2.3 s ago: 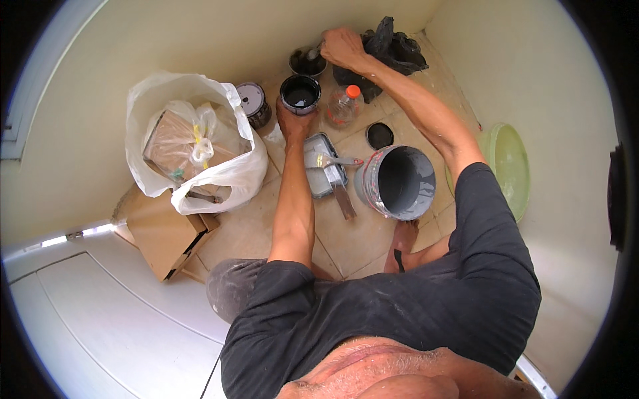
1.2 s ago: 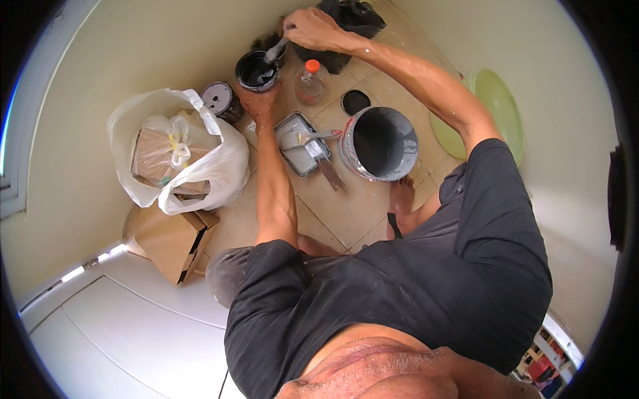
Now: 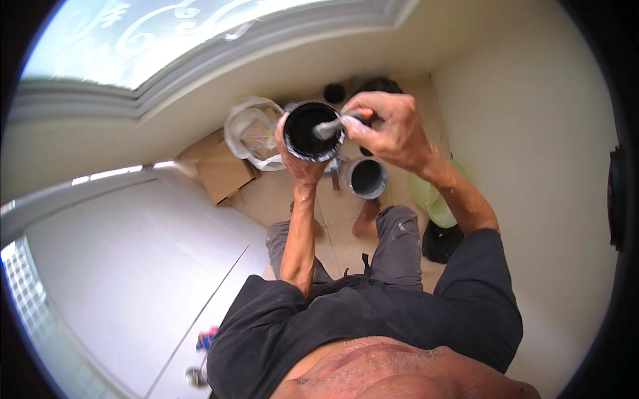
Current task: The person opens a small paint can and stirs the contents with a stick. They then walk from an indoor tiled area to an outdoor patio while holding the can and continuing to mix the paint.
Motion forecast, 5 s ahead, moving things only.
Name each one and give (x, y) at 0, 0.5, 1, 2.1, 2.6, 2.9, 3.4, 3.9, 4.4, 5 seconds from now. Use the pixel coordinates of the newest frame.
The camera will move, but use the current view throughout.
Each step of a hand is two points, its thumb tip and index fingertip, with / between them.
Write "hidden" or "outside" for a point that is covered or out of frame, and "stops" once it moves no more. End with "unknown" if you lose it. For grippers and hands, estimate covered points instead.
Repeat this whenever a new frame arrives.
small can of black paint: (313, 132) (279, 333) outside outside (163, 388) (128, 371) (73, 314) (45, 257) (27, 215) (29, 190)
paintbrush with orange-tipped handle: (336, 125) outside outside outside outside (110, 389) (58, 328) (26, 268) hidden (16, 196)
left hand: (338, 143)/(294, 120) (331, 321)/(226, 337) outside outside (172, 387)/(156, 388) (134, 371)/(122, 368) (79, 315)/(68, 313) (50, 259)/(41, 256) (31, 216)/(25, 216) (33, 193)/(26, 191)
right hand: (353, 127)/(354, 117) outside outside outside outside (113, 390)/(108, 389) (58, 327)/(55, 326) (27, 268)/(25, 265) unknown

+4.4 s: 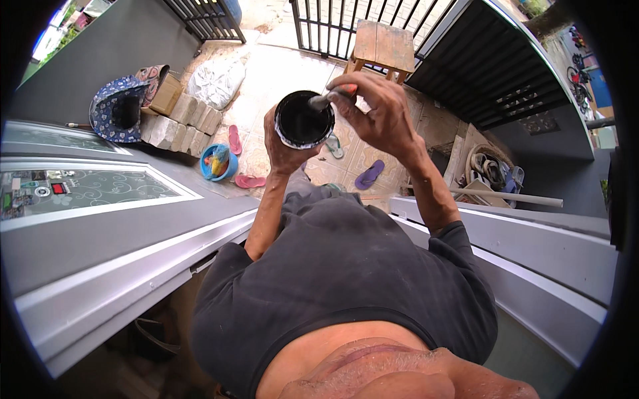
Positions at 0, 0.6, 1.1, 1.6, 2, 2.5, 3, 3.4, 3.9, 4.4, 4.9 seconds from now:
small can of black paint: (304, 120) (266, 52) (240, 21) (238, 2) outside outside outside outside outside outside outside
paintbrush with orange-tipped handle: (327, 98) (260, 25) outside outside outside outside outside outside outside outside outside
left hand: (321, 142)/(286, 106) (273, 69)/(253, 39) (246, 32)/(230, 12) (246, 11)/outside outside outside outside outside outside outside outside
right hand: (333, 102)/(334, 89) (263, 29)/(263, 21) outside outside outside outside outside outside outside outside outside

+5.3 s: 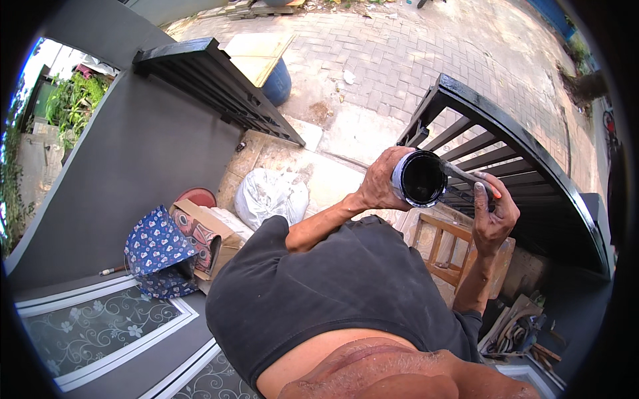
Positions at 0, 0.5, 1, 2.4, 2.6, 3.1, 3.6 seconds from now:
small can of black paint: (419, 179) (420, 176) (428, 176) (374, 92) (379, 91) (370, 79) (355, 65)
paintbrush with orange-tipped handle: (461, 175) (458, 198) (507, 183) (414, 74) (419, 79) (534, 144) (518, 117)
left hand: (414, 199)/(414, 151) (416, 200)/(418, 152) (423, 201)/(425, 151) (371, 118)/(376, 71) (375, 118)/(381, 70) (370, 105)/(374, 63) (361, 91)/(358, 53)
right hand: (478, 185)/(484, 175) (470, 202)/(472, 192) (527, 196)/(525, 185) (428, 78)/(433, 78) (446, 83)/(445, 85) (551, 146)/(548, 152) (532, 115)/(533, 126)

